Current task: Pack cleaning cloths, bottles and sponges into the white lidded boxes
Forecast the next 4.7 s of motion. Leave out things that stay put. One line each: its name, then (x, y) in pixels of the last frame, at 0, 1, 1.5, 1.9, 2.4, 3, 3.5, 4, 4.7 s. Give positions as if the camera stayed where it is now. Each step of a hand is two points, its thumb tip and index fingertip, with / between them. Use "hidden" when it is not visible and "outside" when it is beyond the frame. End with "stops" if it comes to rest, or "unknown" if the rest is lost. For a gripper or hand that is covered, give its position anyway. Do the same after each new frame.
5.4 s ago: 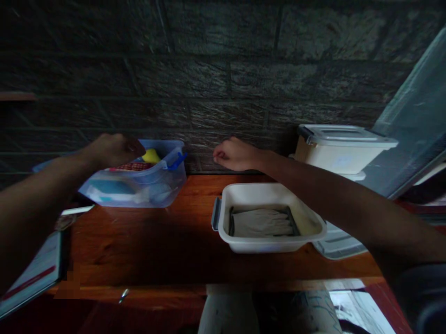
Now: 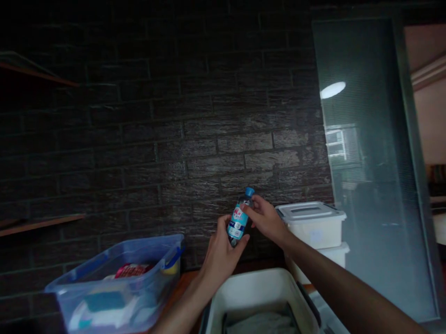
left hand: (246, 234)/(236, 219) (245, 244)/(246, 228) (244, 240)/(247, 229) (243, 242)/(246, 226) (244, 244)/(244, 227) (246, 243)/(245, 227) (247, 244)/(246, 228) (246, 244)/(247, 229) (247, 244)/(249, 231)
right hand: (241, 206)/(244, 206) (248, 247)/(239, 227) (246, 244)/(238, 226) (248, 240)/(240, 228) (248, 240)/(238, 231) (248, 242)/(239, 232) (247, 242)/(238, 233) (248, 242)/(239, 233) (249, 246)/(242, 238)

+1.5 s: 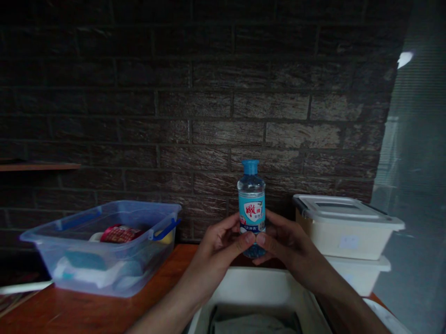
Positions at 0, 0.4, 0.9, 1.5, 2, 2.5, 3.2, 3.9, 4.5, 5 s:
left hand: (256, 234)/(260, 217) (253, 236)/(260, 213) (255, 238)/(255, 214) (257, 239)/(257, 214) (259, 240)/(259, 215) (258, 241)/(260, 217) (260, 241)/(263, 220) (258, 238)/(262, 220) (259, 241)/(263, 220) (258, 246)/(261, 219)
right hand: (257, 240)/(248, 210) (262, 235)/(250, 214) (261, 235)/(247, 217) (261, 237)/(248, 218) (260, 237)/(247, 220) (261, 236)/(247, 221) (261, 243)/(250, 228) stops

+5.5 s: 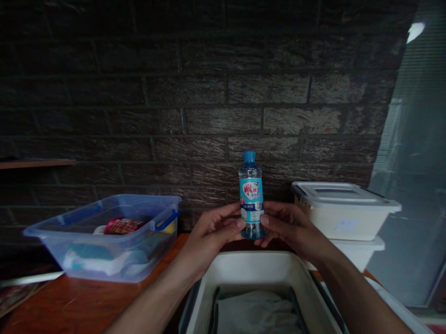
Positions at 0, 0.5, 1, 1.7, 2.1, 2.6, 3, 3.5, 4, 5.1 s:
small clear bottle with blue cap and turquoise label: (251, 197) (248, 207) (240, 207) (240, 216) (239, 224) (241, 228) (242, 230) (239, 229) (238, 229) (249, 212)
left hand: (249, 221)/(254, 205) (254, 220)/(255, 211) (246, 213)/(248, 207) (239, 207)/(244, 202) (238, 206)/(245, 201) (237, 204)/(242, 199) (233, 203)/(243, 199) (229, 200)/(238, 193) (222, 199)/(235, 190) (238, 181)/(245, 178)
right hand: (260, 220)/(247, 212) (251, 236)/(246, 221) (251, 244)/(241, 212) (251, 264)/(241, 249) (253, 276)/(238, 257) (252, 282)/(239, 262) (251, 285)/(237, 260) (251, 285)/(241, 261) (253, 284)/(243, 265) (263, 260)/(249, 251)

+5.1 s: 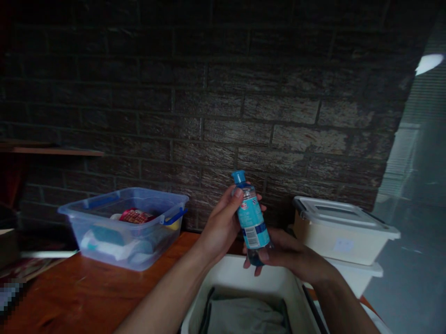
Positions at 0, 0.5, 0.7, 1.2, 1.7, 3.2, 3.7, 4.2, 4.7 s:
small clear bottle with blue cap and turquoise label: (251, 218) (247, 220) (245, 222) (243, 225) (242, 222) (242, 227) (241, 231) (240, 227) (241, 231)
left hand: (244, 189)/(250, 188) (237, 194)/(247, 191) (244, 197)/(247, 194) (243, 193)/(244, 190) (236, 192)/(243, 190) (242, 196)/(248, 188) stops
right hand: (258, 261)/(247, 253) (254, 264)/(243, 247) (252, 272)/(243, 254) (248, 278)/(241, 253) (247, 275)/(241, 262) (243, 281)/(236, 257) (249, 278)/(240, 265) (247, 273)/(240, 259) (248, 284)/(240, 264)

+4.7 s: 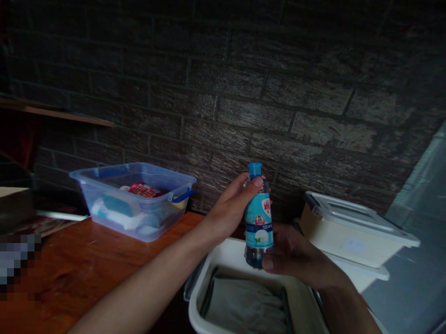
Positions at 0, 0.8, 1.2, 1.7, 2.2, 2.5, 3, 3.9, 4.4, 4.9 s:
small clear bottle with blue cap and turquoise label: (259, 216) (272, 205) (271, 202) (268, 197) (268, 197) (268, 197) (267, 192) (287, 235) (269, 269) (256, 280)
left hand: (263, 178)/(265, 179) (259, 180)/(269, 177) (279, 200)/(278, 181) (271, 189)/(272, 178) (276, 194)/(274, 185) (277, 199)/(275, 194) (280, 208)/(275, 189) (277, 256)/(277, 238) (247, 280)/(255, 266) (237, 289)/(245, 279)
right hand: (265, 269)/(254, 249) (271, 254)/(255, 225) (267, 250)/(256, 221) (267, 245)/(260, 233) (260, 248)/(255, 221) (258, 248)/(256, 219) (259, 237)/(262, 217) (294, 248)/(287, 214) (284, 287)/(275, 262) (268, 297)/(264, 279)

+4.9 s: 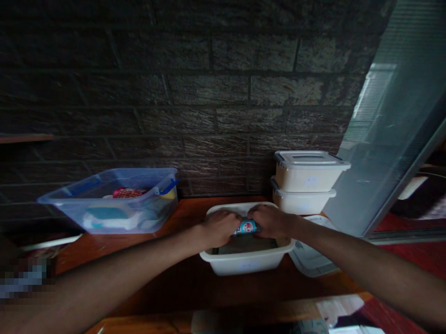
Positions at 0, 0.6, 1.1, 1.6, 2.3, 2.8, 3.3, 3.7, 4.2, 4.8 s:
left hand: (233, 236)/(237, 229) (237, 226)/(240, 227) (237, 225)/(240, 227) (237, 224)/(243, 224) (240, 225)/(239, 231) (238, 225)/(238, 231) (234, 229)/(234, 220) (231, 227)/(232, 216) unknown
right hand: (256, 233)/(252, 224) (256, 225)/(254, 226) (257, 226)/(252, 225) (257, 226)/(257, 226) (257, 223)/(258, 227) (256, 223)/(258, 227) (253, 225)/(257, 217) (256, 223)/(257, 216) (256, 225)/(258, 226) (253, 226)/(258, 226)

